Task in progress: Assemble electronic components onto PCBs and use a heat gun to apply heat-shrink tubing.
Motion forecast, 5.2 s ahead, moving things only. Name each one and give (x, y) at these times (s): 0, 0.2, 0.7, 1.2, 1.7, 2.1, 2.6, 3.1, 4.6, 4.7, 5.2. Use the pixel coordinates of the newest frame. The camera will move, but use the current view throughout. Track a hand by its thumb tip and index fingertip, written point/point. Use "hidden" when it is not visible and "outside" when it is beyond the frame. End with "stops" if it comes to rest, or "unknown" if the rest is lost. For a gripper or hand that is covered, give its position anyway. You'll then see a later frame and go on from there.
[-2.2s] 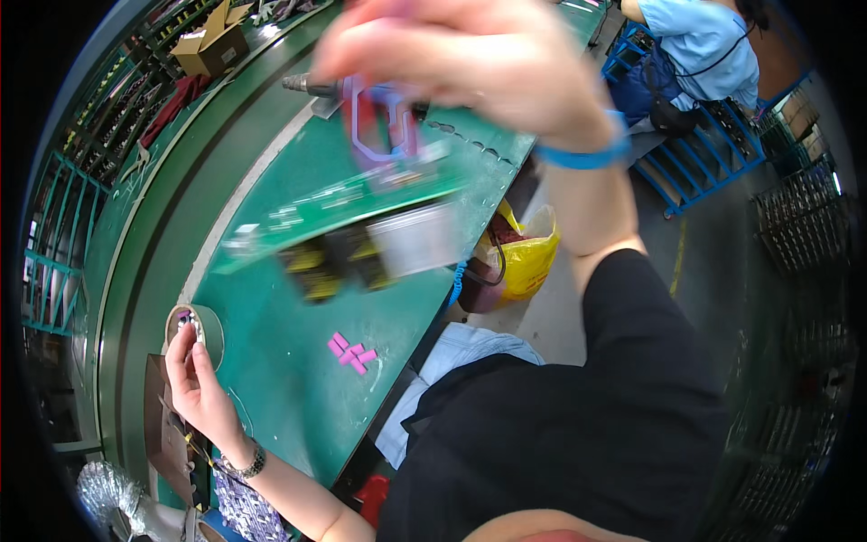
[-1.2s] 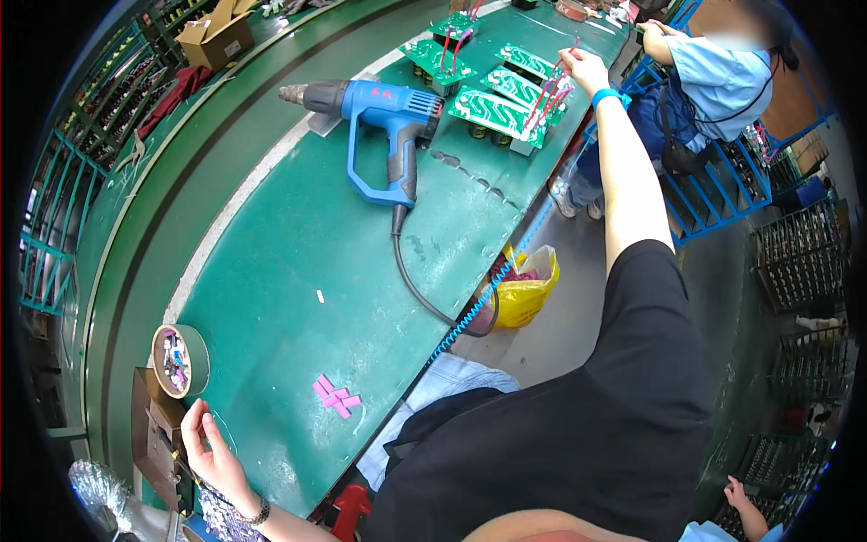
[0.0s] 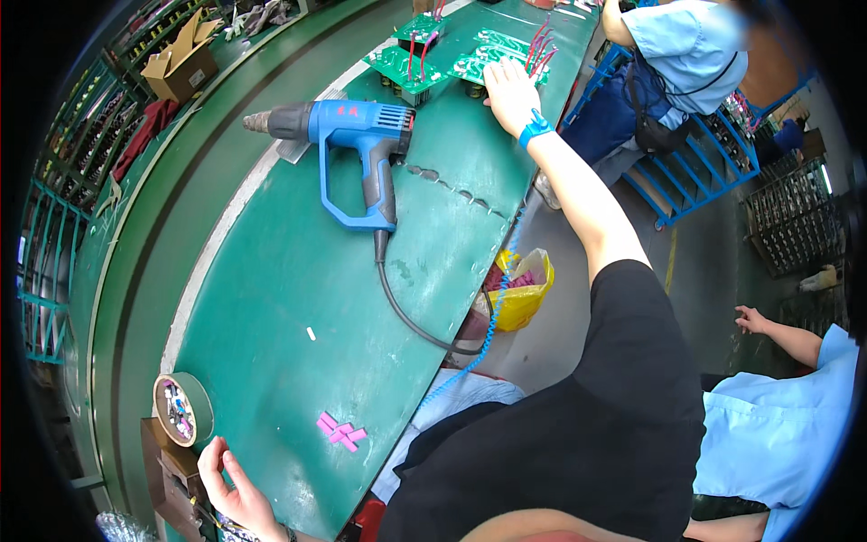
green circuit board with red wires: (511, 43) (507, 30) (504, 14) (495, 16) (495, 16) (495, 16) (495, 16) hidden hidden hidden hidden
green circuit board with red wires: (497, 54) (499, 40) (493, 24) (486, 24) (486, 24) (486, 24) (486, 24) hidden hidden hidden hidden
green circuit board with red wires: (484, 69) (486, 52) (485, 32) (475, 33) (475, 33) (475, 33) (475, 33) hidden hidden hidden hidden
green circuit board with red wires: (408, 69) (408, 69) (408, 69) (408, 69) (436, 60) (482, 61) (480, 42) (497, 32) stops
left hand: (222, 457)/(213, 440) (227, 462)/(220, 447) (239, 478)/(231, 468) (230, 471)/(222, 460) (231, 478)/(220, 467) (235, 488)/(225, 479) (233, 483)/(222, 472) (258, 491)/(246, 484) (321, 461)/(312, 454) (319, 457)/(311, 450) (323, 454)/(303, 443)
right hand: (488, 98)/(488, 67) (494, 79)/(495, 53) (503, 39)/(500, 25) (441, 82)/(446, 64) (456, 82)/(478, 55) (507, 87)/(521, 60) (501, 64)/(522, 50) (491, 73)/(495, 63) (435, 179)/(427, 166) (441, 177)/(433, 166) (433, 187)/(425, 177)

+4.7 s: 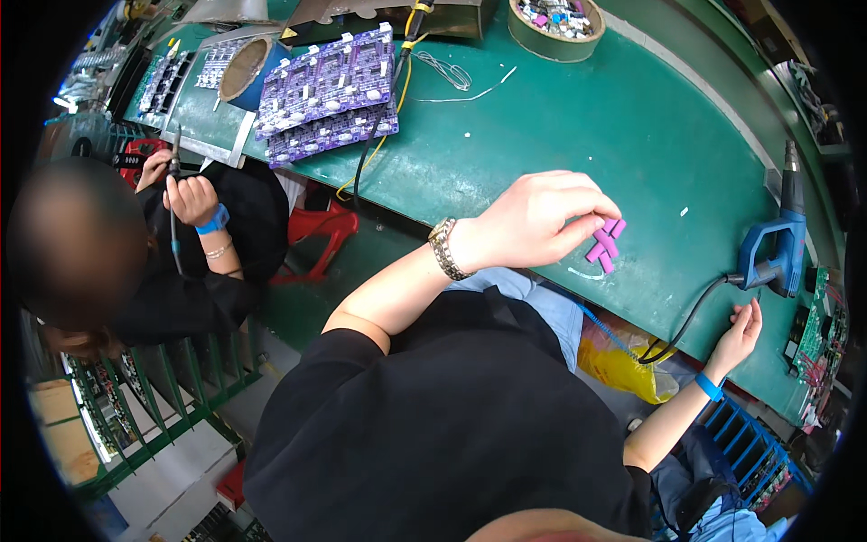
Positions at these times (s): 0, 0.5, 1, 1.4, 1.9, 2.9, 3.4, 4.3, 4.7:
left hand: (597, 222)/(612, 215) (577, 217)/(597, 197) (598, 253)/(627, 215) (591, 240)/(616, 225) (596, 221)/(599, 211) (600, 240)/(609, 231) (589, 249)/(608, 225) (557, 254)/(573, 201) (558, 259)/(576, 204)

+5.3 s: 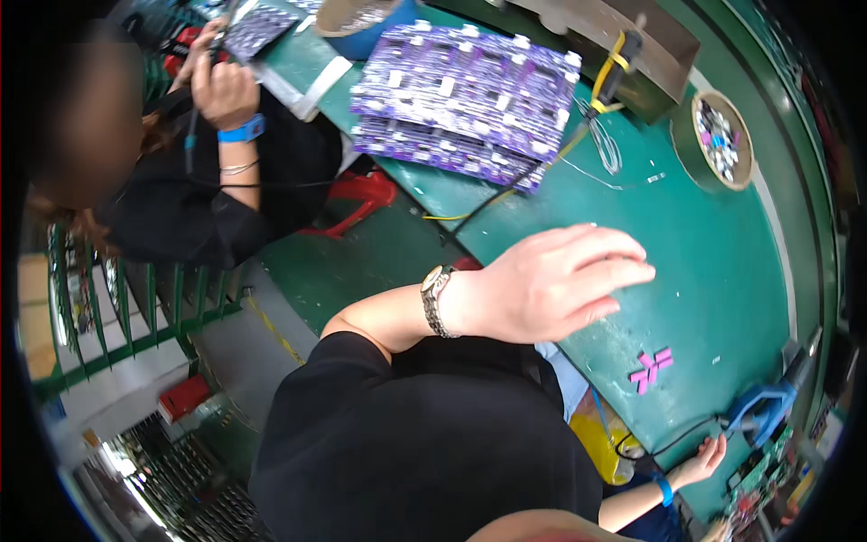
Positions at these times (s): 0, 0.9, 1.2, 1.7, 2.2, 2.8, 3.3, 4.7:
purple circuit panel with four digit displays: (467, 88) (473, 81) (476, 75) (476, 72) outside (538, 23) (718, 306) (702, 352)
left hand: (612, 303)/(646, 274) (507, 147)/(529, 130) (500, 133)/(524, 121) (487, 120)/(519, 106) outside outside (710, 228)/(725, 210) (725, 280)/(738, 241)
right hand: (716, 443)/(721, 435) (713, 442)/(719, 435) (712, 446)/(717, 439) (711, 445)/(716, 438) (711, 439)/(715, 433) (719, 451)/(727, 446) (703, 396)/(714, 365) (703, 401)/(698, 382)

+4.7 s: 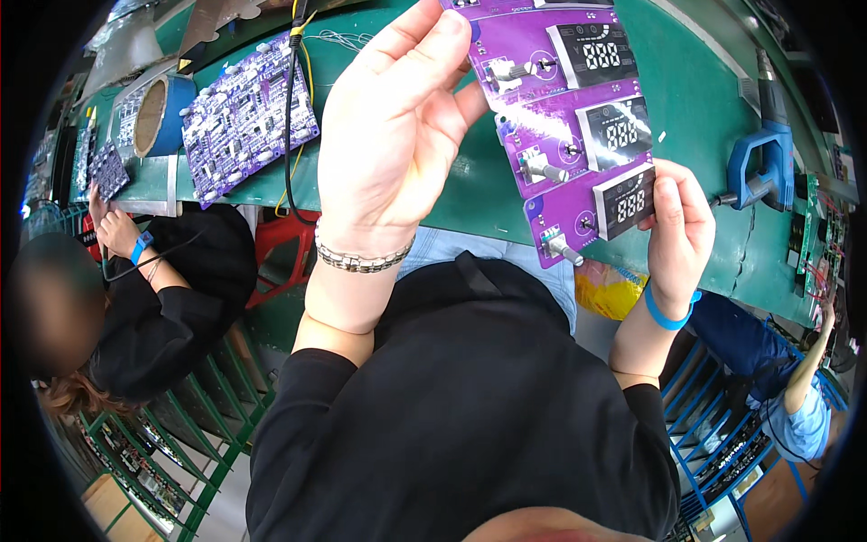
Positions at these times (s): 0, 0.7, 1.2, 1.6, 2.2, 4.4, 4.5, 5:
purple circuit panel with four digit displays: (569, 119) (573, 122) (565, 97) (569, 82) (558, 85) (548, 84) stops
left hand: (452, 22)/outside (462, 30)/outside (457, 43)/(462, 5) (498, 74)/(462, 6) (477, 70)/(457, 23) (470, 73)/(452, 44) stops

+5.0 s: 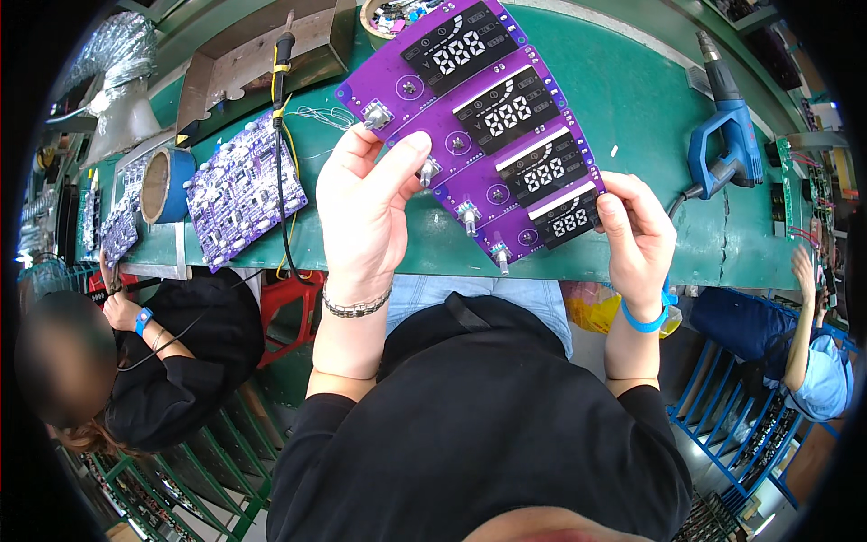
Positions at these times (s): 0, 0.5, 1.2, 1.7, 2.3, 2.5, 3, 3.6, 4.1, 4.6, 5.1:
purple circuit panel with four digit displays: (484, 135) (480, 123) (488, 125) (577, 191) (433, 140) (317, 134) (207, 141) (224, 146) (219, 150) stops
left hand: (418, 137)/(403, 114) (420, 143)/(395, 104) (427, 146)/(403, 105) (430, 207)/(436, 206) (371, 198)/(381, 210) (243, 205)/(235, 216) (204, 167)/(202, 158) (227, 171)/(225, 158) (237, 175)/(222, 166) (424, 122)/(409, 115) (465, 110)/(454, 108)
right hand: (597, 200)/(594, 179) (593, 198)/(589, 178) (598, 199)/(594, 179) (605, 195)/(605, 169) (642, 196)/(614, 187) (641, 196)/(619, 186) (626, 197)/(608, 191) (619, 193)/(608, 188) (667, 190)/(653, 188) (669, 190)/(659, 178) (669, 194)/(666, 180)

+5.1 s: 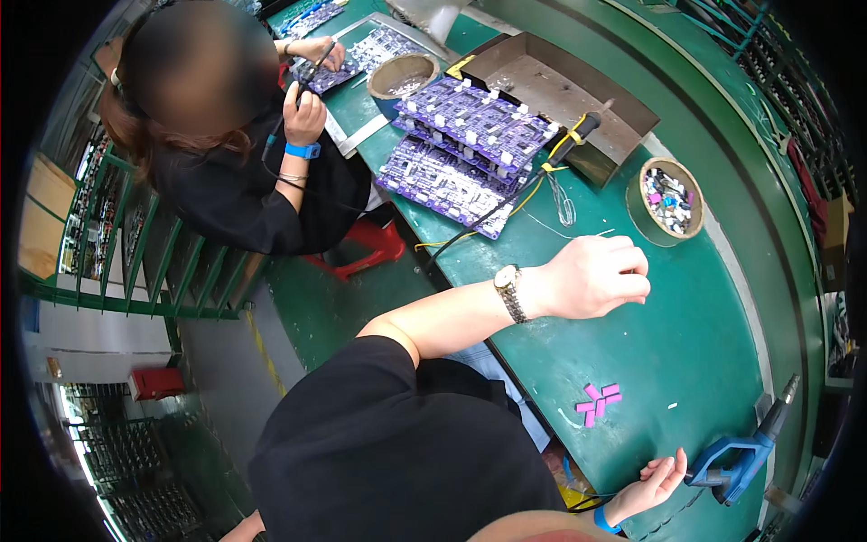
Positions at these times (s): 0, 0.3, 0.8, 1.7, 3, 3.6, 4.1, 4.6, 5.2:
pink heat-shrink tube piece: (614, 398) (614, 398) (614, 398) (614, 398) (614, 398) (614, 398) (614, 398) (607, 397) (626, 412)
left hand: (636, 300)/(634, 294) (627, 309)/(631, 310) (627, 313)/(633, 311) (631, 316)/(628, 311) (623, 301)/(629, 298) (621, 299)/(629, 295) (620, 310)/(629, 307) unknown
right hand: (671, 458)/(679, 448) (673, 459)/(679, 447) (673, 459)/(679, 447) (671, 460)/(677, 448) (660, 450)/(671, 442) (673, 468)/(682, 461) (606, 418)/(628, 403) (609, 408)/(618, 403) (623, 416)/(628, 409)

